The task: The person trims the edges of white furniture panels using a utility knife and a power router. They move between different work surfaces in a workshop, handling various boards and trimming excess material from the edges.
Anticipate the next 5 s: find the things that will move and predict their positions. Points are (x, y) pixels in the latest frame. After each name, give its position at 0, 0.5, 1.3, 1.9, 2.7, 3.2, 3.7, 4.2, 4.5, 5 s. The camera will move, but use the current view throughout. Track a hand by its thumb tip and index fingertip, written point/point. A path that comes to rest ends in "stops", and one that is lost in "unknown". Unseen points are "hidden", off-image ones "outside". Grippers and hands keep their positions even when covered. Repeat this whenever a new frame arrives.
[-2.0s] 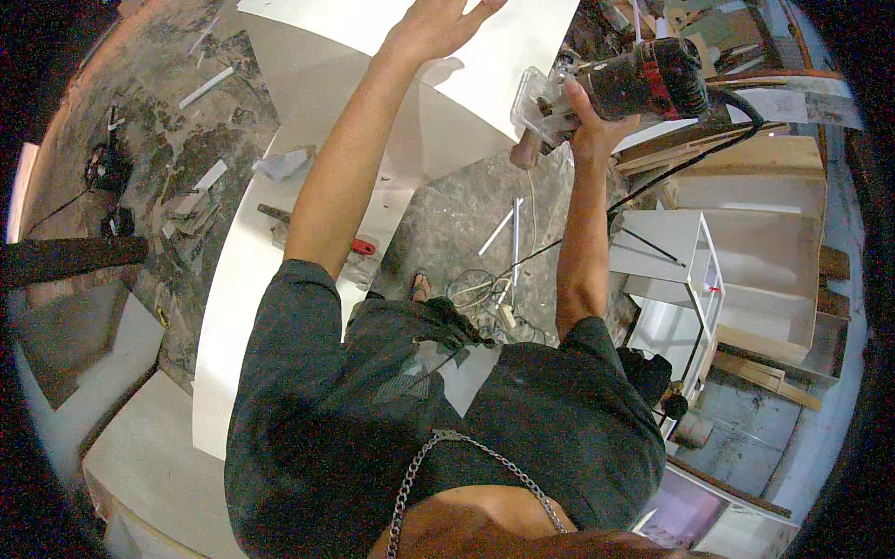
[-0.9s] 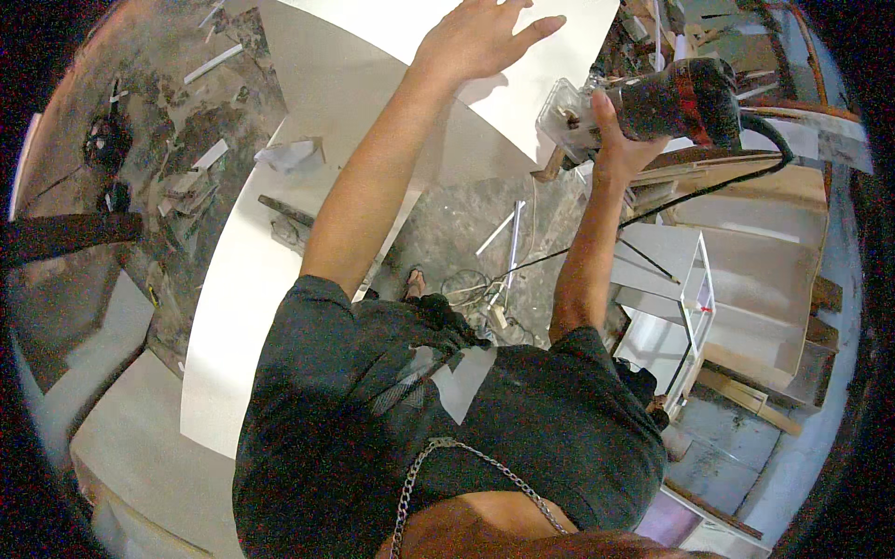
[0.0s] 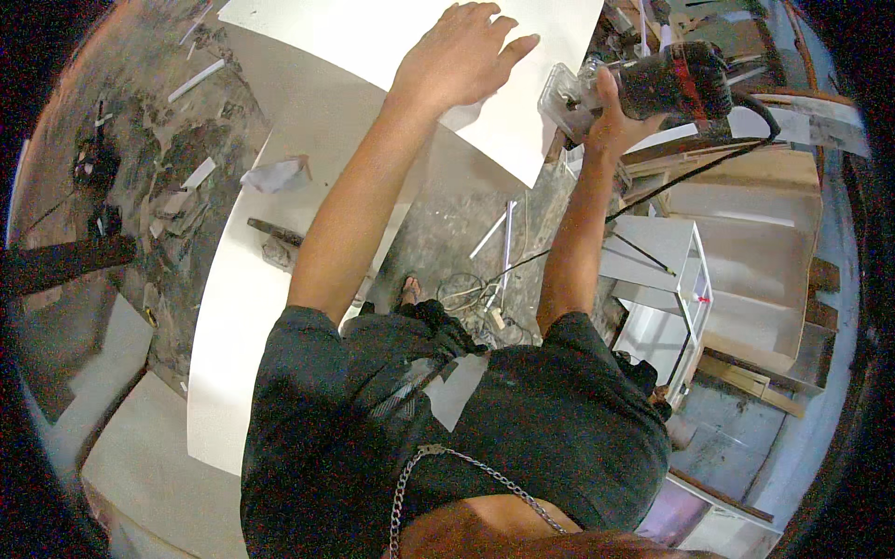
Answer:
black and red corded trim router: (640, 89) (642, 71) (648, 51) (651, 38) (655, 23) (656, 19) (657, 17) stops
left hand: (491, 67)/(516, 27) (507, 72)/(504, 34) (519, 141)/(508, 57) (512, 164)/(504, 74) unknown
right hand: (602, 71)/(655, 75) (606, 50)/(657, 60) (615, 33)/(663, 44) (623, 20)/(659, 30) (628, 6)/(658, 13) (626, 3)/(663, 13) (622, 3)/(663, 14) (625, 1)/(665, 8) stops

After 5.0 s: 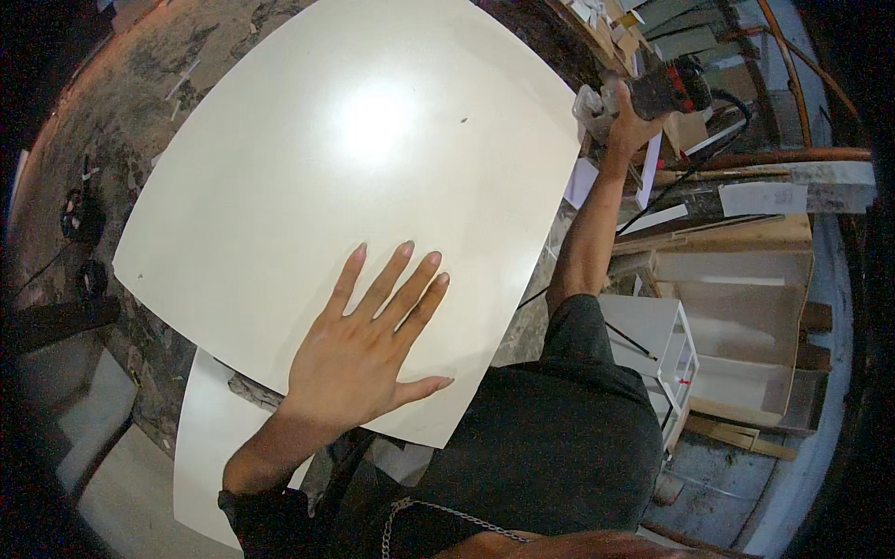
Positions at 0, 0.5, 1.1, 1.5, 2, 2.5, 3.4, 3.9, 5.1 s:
black and red corded trim router: (649, 95) (651, 99) (648, 159) (625, 184) (617, 223) (614, 252) (620, 284) (619, 297) (611, 335)
left hand: (449, 383)/(443, 277) (438, 380)/(434, 273) (433, 340)/(428, 235) (443, 319)/(441, 223) (459, 292)/(455, 201) (464, 271)/(461, 193) (474, 233)/(482, 181) (475, 234)/(485, 182) (483, 228)/(494, 174)
right hand: (614, 84)/(658, 85) (621, 85)/(661, 87) (614, 143)/(661, 146) (584, 172)/(645, 169) (569, 211)/(638, 202) (559, 235)/(635, 225) (574, 264)/(618, 261) (559, 279)/(617, 264) (557, 318)/(606, 298)

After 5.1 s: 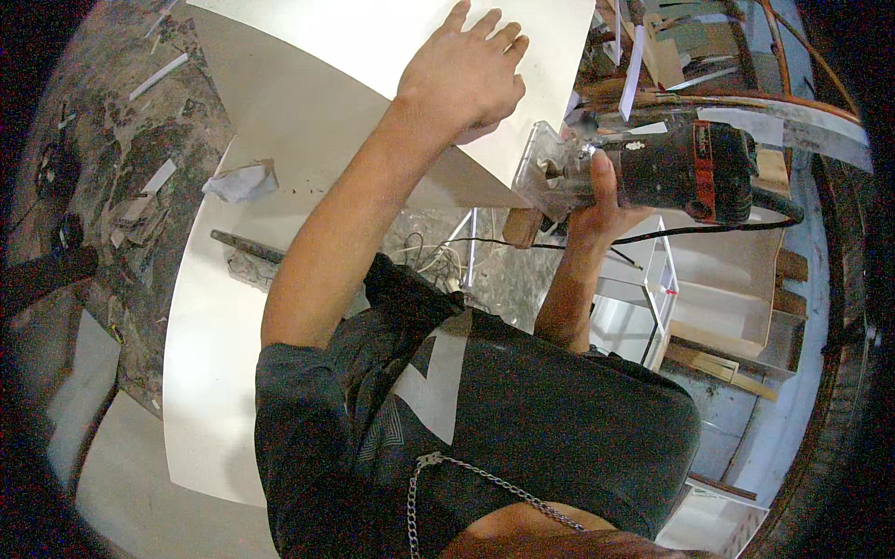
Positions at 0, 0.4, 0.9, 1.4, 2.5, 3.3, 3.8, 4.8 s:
black and red corded trim router: (640, 170) (640, 183) (636, 193) (635, 198) (635, 198) (644, 176) (642, 141) (642, 54)
left hand: (514, 74)/(520, 34) (515, 74)/(513, 35) (514, 72)/(515, 34) (514, 73)/(514, 33) (512, 72)/(513, 33) (520, 78)/(524, 37) (510, 90)/(515, 46) (486, 132)/(496, 74)
right hand: (591, 151)/(629, 141) (590, 164)/(634, 149) (592, 173)/(632, 158) (588, 177)/(627, 163) (586, 178)/(624, 165) (593, 153)/(623, 144) (601, 125)/(630, 120) (606, 38)/(644, 42)

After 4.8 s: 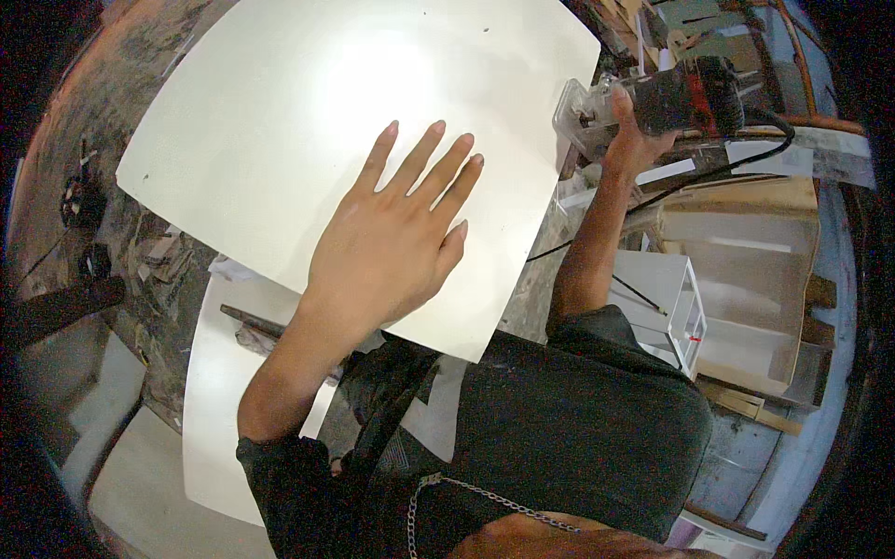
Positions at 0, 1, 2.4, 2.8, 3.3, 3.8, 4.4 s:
black and red corded trim router: (654, 103) (664, 52) (674, 87) (646, 178) (610, 195) (662, 169) (488, 209)
left hand: (461, 228)/(474, 160) (457, 254)/(473, 181) (400, 244)/(408, 175) (328, 222)/(323, 147) (505, 188)/(486, 173) (509, 180)/(509, 172) (489, 236)/(543, 261)
right hand: (613, 87)/(657, 88) (626, 41)/(666, 39) (656, 69)/(687, 81) (628, 165)/(654, 180) (595, 188)/(599, 191) (638, 147)/(651, 162) (516, 151)/(508, 227)

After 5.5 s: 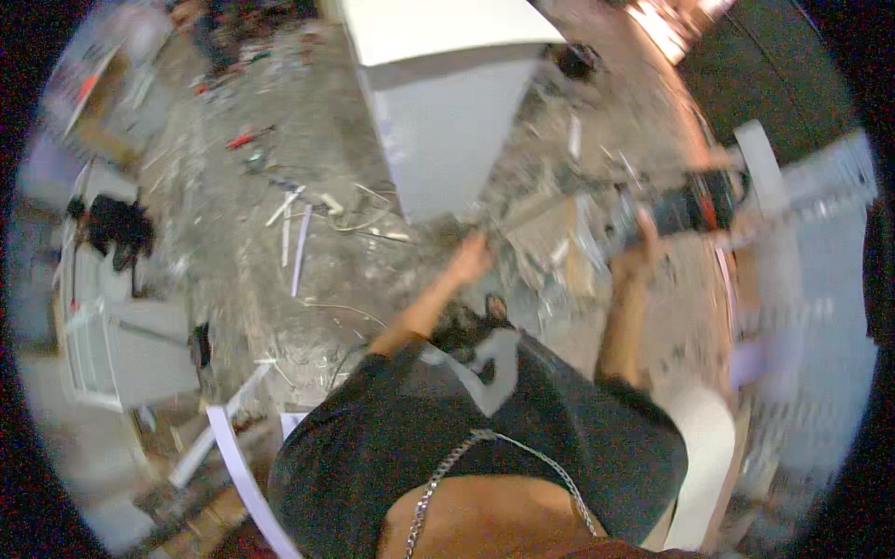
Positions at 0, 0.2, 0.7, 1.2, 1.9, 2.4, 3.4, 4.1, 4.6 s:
black and red corded trim router: (668, 211) (592, 161) (470, 73) (363, 20) (355, 4) outside outside outside outside
left hand: (494, 256)/(487, 242) (430, 216)/(427, 203) (361, 151)/(366, 148) outside outside outside outside unknown
right hand: (646, 222)/(644, 206) (576, 154)/(576, 151) (439, 64)/(471, 63) (365, 21)/(377, 7) (357, 8)/outside (360, 7)/outside outside outside outside

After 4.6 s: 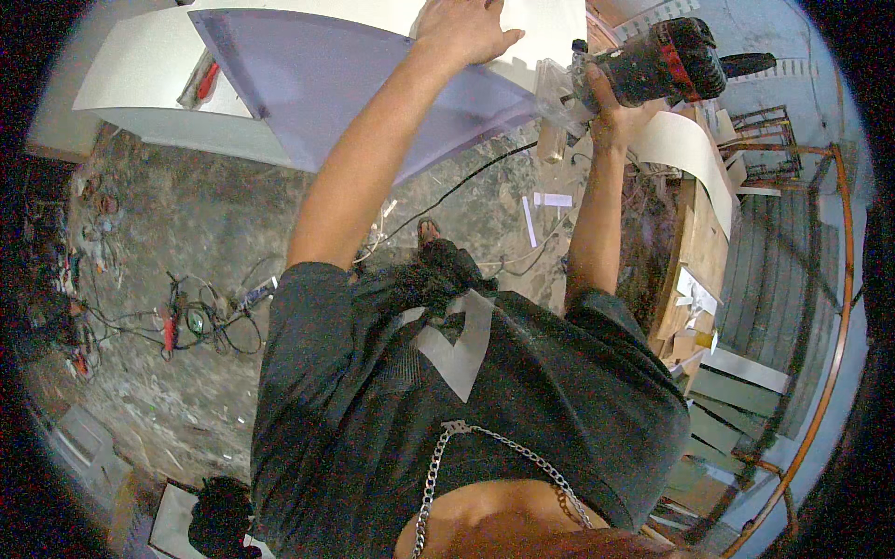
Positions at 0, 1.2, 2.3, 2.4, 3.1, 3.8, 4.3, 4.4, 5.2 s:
black and red corded trim router: (633, 73) (622, 34) outside outside (620, 1) outside outside outside outside
right hand: (589, 70)/(629, 58) (586, 30)/(624, 27) outside outside outside outside outside outside outside

